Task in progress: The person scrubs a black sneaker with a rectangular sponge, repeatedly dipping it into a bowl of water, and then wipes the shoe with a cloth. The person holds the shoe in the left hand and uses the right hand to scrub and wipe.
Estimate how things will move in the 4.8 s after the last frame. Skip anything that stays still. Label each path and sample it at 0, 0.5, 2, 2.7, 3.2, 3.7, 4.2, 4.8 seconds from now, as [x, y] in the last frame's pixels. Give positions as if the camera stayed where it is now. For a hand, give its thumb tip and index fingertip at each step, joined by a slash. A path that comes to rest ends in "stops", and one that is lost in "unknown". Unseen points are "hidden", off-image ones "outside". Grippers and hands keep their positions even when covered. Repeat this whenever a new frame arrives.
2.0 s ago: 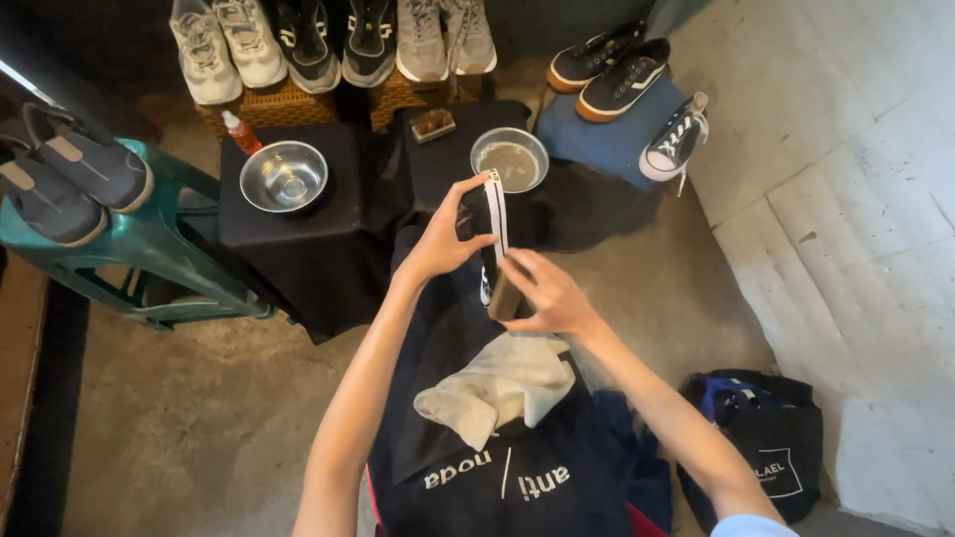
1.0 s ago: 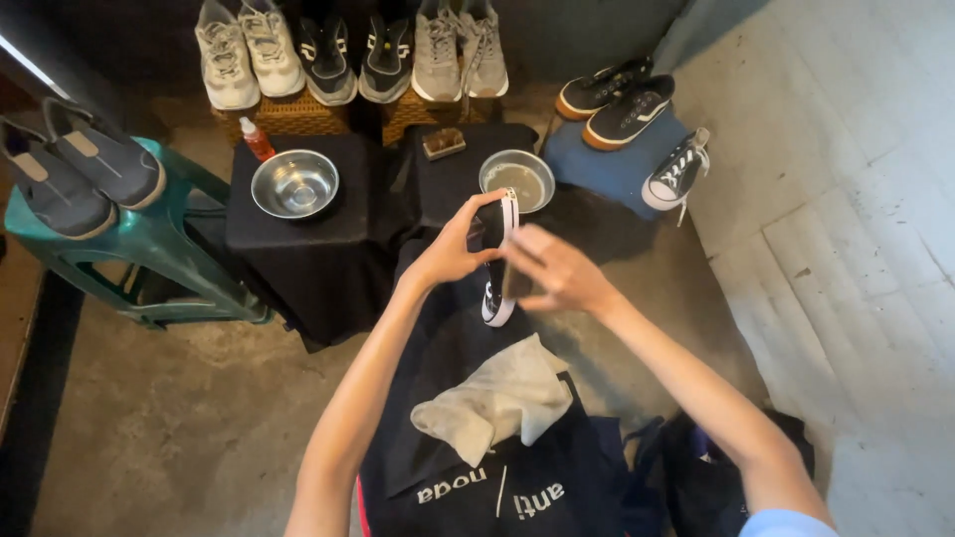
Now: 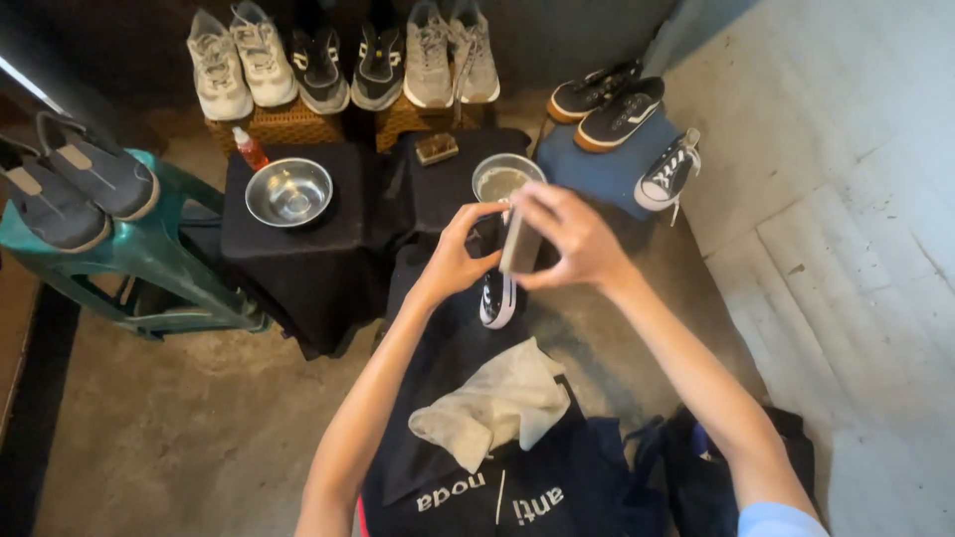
black sneaker with white sole: [495, 263] [492, 259] [503, 267] [500, 266] [496, 260] [493, 243] [489, 235] [489, 235]
rectangular scrubbing sponge: [522, 239] [522, 250] [525, 197] [514, 205] [545, 197] [512, 184] [513, 187] [521, 158]
left hand: [504, 257]/[508, 206] [509, 267]/[507, 207] [517, 280]/[505, 218] [516, 281]/[494, 215] [511, 268]/[496, 209] [509, 252]/[495, 208] [510, 250]/[497, 205] [508, 249]/[489, 203]
right hand: [506, 279]/[512, 202] [510, 297]/[500, 214] [514, 226]/[509, 173] [500, 233]/[490, 179] [523, 213]/[542, 174] [493, 197]/[516, 164] [496, 200]/[521, 166] [499, 166]/[538, 130]

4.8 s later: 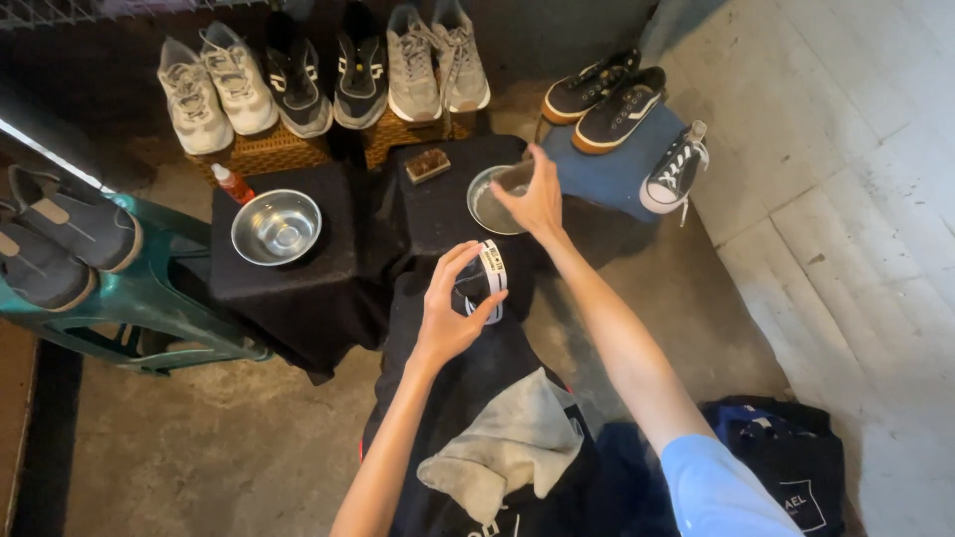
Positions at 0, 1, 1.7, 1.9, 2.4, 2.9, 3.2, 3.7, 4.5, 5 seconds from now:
black sneaker with white sole: [483, 279] [487, 279] [489, 281] [487, 285] [508, 315] [506, 318] [505, 318] [503, 314] stops
rectangular scrubbing sponge: [515, 176] [513, 199] [524, 204] [533, 194] [557, 324] [549, 328] [539, 316] [537, 302] [530, 255] [526, 286]
left hand: [506, 292]/[481, 245] [512, 293]/[487, 245] [511, 296]/[482, 240] [511, 299]/[481, 239] [526, 347]/[506, 267] [529, 348]/[506, 270] [526, 346]/[509, 269] [526, 344]/[513, 268] [521, 329]/[506, 265] [519, 327]/[506, 264]
right hand: [491, 186]/[531, 145] [497, 214]/[527, 161] [506, 221]/[534, 175] [513, 207]/[546, 166] [554, 380]/[544, 310] [556, 376]/[531, 293] [550, 367]/[517, 282] [543, 346]/[514, 265] [529, 310]/[514, 217] [530, 328]/[502, 248]

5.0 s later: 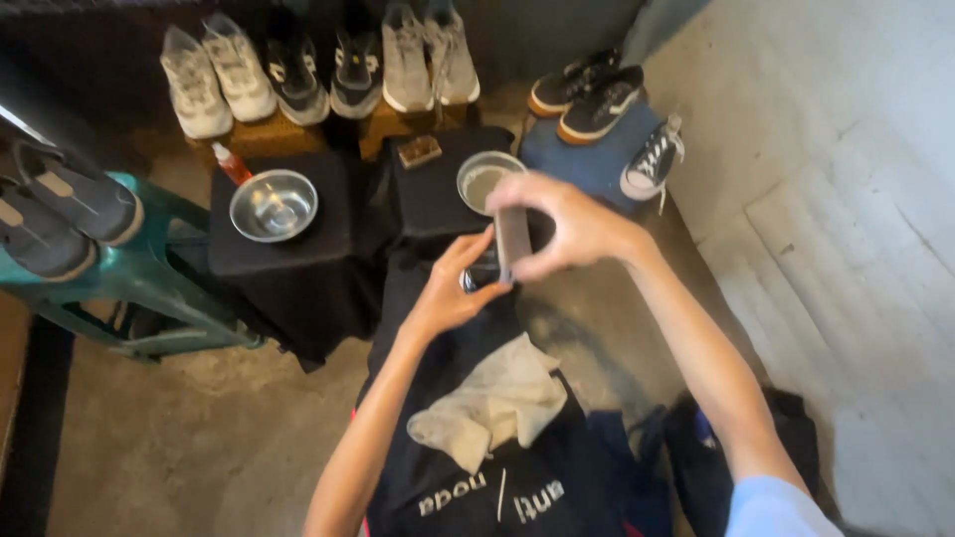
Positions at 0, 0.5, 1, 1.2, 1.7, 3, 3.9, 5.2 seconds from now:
rectangular scrubbing sponge: [512, 239] [515, 244] [508, 238] [504, 241] [508, 222] [507, 202] [502, 223] [502, 210]
right hand: [515, 278]/[490, 204] [522, 292]/[492, 223] [511, 278]/[487, 208] [512, 285]/[479, 213] [509, 262]/[489, 192] [506, 245]/[494, 174] [506, 262]/[481, 193] [498, 250]/[492, 184]

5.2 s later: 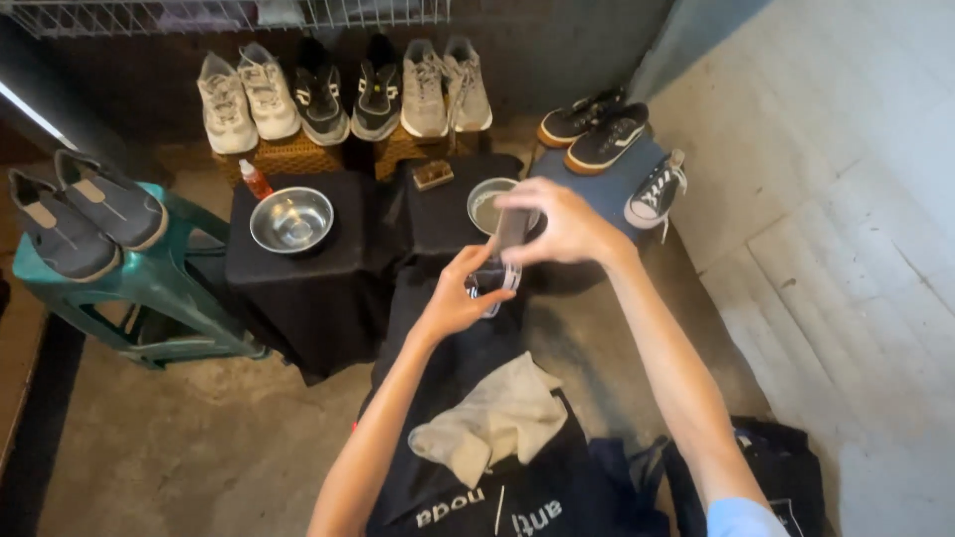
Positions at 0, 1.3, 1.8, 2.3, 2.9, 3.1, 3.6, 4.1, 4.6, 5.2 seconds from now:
rectangular scrubbing sponge: [510, 230] [512, 214] [504, 246] [505, 236] [523, 209] [507, 244] [509, 222] [501, 239] [509, 226] [512, 224]
right hand: [505, 267]/[502, 206] [504, 253]/[507, 193] [499, 278]/[486, 216] [503, 270]/[487, 212] [515, 244]/[513, 186] [508, 285]/[491, 218] [505, 260]/[501, 199] [496, 273]/[475, 219] [498, 254]/[497, 209] [497, 247]/[502, 207]

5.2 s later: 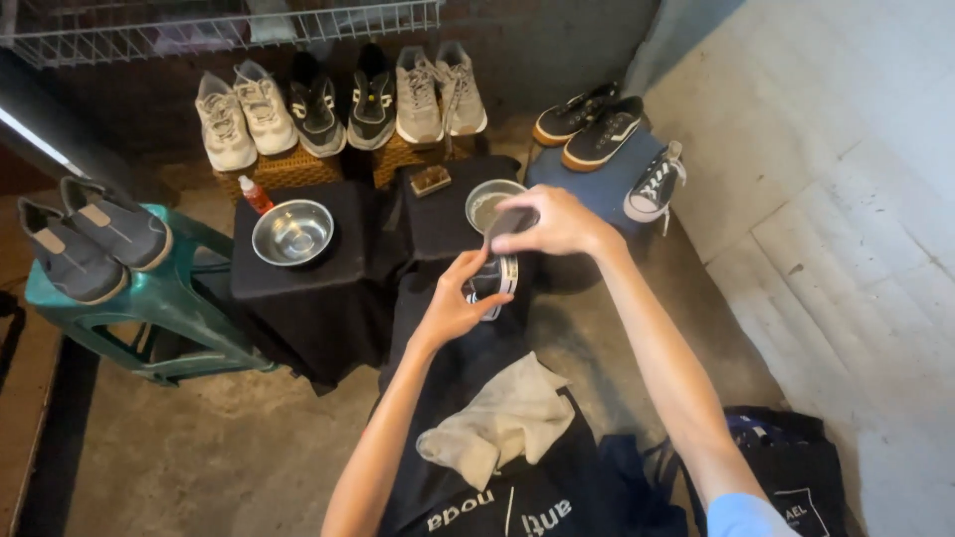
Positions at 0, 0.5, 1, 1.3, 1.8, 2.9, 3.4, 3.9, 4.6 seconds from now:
rectangular scrubbing sponge: [509, 227] [516, 224] [508, 224] [510, 224] [512, 236] [508, 273] [509, 265] [519, 234] [506, 271]
left hand: [510, 299]/[492, 248] [507, 299]/[490, 241] [508, 298]/[488, 241] [508, 298]/[487, 239] [501, 291]/[483, 232] [494, 279]/[485, 220] stops
right hand: [495, 251]/[498, 211] [504, 247]/[506, 211] [494, 246]/[493, 209] [497, 247]/[501, 209] [494, 281]/[512, 208] [501, 307]/[493, 262] [515, 300]/[488, 253] [497, 270]/[529, 205] [497, 302]/[503, 242]

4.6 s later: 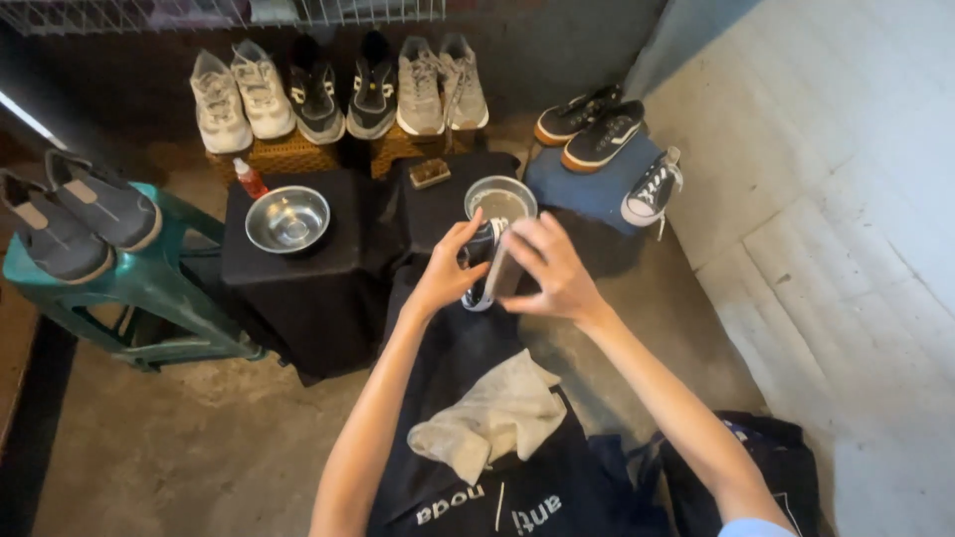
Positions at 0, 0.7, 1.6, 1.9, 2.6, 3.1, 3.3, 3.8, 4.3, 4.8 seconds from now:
rectangular scrubbing sponge: [506, 267] [521, 246] [542, 238] [520, 259] [532, 245] [519, 258] [512, 262] [542, 236] [513, 264] [531, 244]
right hand: [496, 298]/[505, 238] [497, 283]/[522, 216] [507, 259]/[573, 211] [493, 290]/[535, 234] [502, 280]/[546, 231] [490, 290]/[530, 229] [488, 298]/[519, 239] [507, 256]/[568, 211] [489, 295]/[523, 235] [502, 277]/[552, 221]

